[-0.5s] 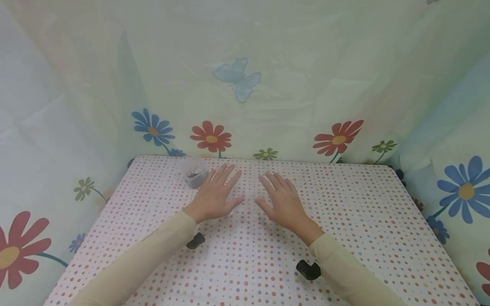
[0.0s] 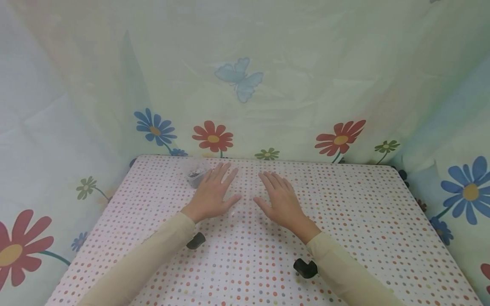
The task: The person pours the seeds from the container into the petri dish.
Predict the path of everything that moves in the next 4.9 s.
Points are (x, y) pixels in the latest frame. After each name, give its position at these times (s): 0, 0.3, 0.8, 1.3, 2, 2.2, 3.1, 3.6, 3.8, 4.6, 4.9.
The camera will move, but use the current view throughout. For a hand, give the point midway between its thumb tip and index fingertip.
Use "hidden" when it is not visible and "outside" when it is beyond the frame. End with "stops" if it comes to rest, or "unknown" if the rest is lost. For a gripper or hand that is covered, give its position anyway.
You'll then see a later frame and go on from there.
right hand: (268, 186) (267, 185) (263, 186) (260, 186) (255, 184) unknown

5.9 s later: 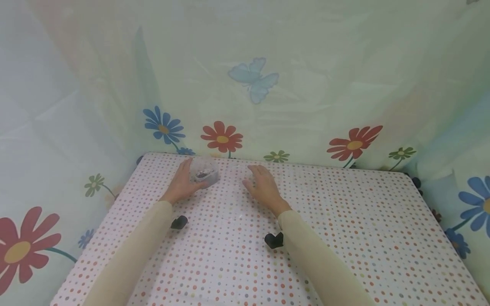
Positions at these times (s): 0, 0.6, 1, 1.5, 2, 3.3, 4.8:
clear plastic seed container: (204, 172) (204, 171) (204, 171) (206, 170) (210, 168) (218, 163) (223, 161)
left hand: (210, 170) (209, 171) (210, 170) (212, 168) (217, 165) (227, 162) (233, 160)

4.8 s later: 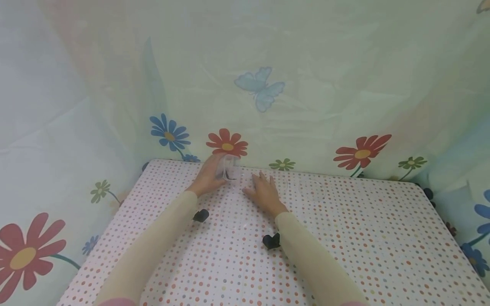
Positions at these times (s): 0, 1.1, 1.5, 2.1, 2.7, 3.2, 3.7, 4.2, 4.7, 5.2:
clear plastic seed container: (227, 167) (229, 166) (231, 166) (236, 167) (239, 167) (240, 167) (239, 167) (235, 167) (237, 167) (242, 168)
left hand: (238, 167) (244, 166) (245, 167) (246, 169) (247, 169) (248, 169) (248, 168) (246, 167) (249, 166) (255, 166)

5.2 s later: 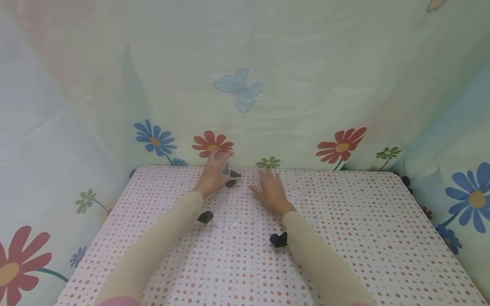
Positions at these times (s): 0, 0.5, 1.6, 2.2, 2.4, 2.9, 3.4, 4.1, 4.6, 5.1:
clear plastic seed container: (229, 168) (234, 167) (244, 168) (248, 169) (249, 170) (253, 170) (254, 171) (256, 171) (259, 170) (259, 169)
left hand: (242, 165) (246, 165) (255, 166) (258, 168) (259, 169) (262, 170) (264, 170) (266, 171) stops
right hand: (265, 178) (273, 178) (277, 183) stops

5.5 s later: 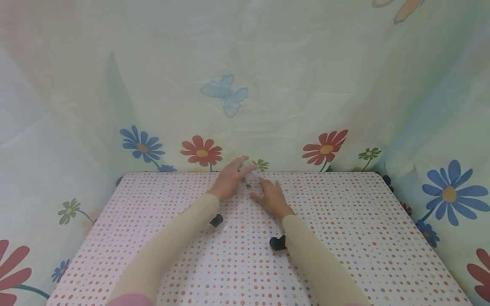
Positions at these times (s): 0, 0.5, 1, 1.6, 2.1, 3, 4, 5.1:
clear plastic seed container: (249, 173) (248, 172) (246, 173) (246, 173) (250, 172) (256, 171) (260, 172) (265, 172)
left hand: (257, 173) (257, 172) (254, 171) (256, 171) (260, 170) (269, 171) (271, 171) (277, 171)
right hand: (266, 186) (266, 186) (266, 184) (278, 183) (286, 182) (298, 183) (302, 185) (299, 187)

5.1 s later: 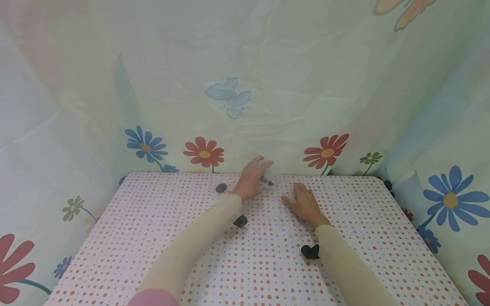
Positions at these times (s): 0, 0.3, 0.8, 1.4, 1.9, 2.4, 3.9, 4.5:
clear plastic seed container: (266, 173) (269, 174) (272, 175) (275, 177) (281, 178) (283, 176) (287, 179) (287, 181)
left hand: (278, 173) (280, 173) (284, 174) (287, 176) (289, 176) (292, 176) (300, 180) (299, 182)

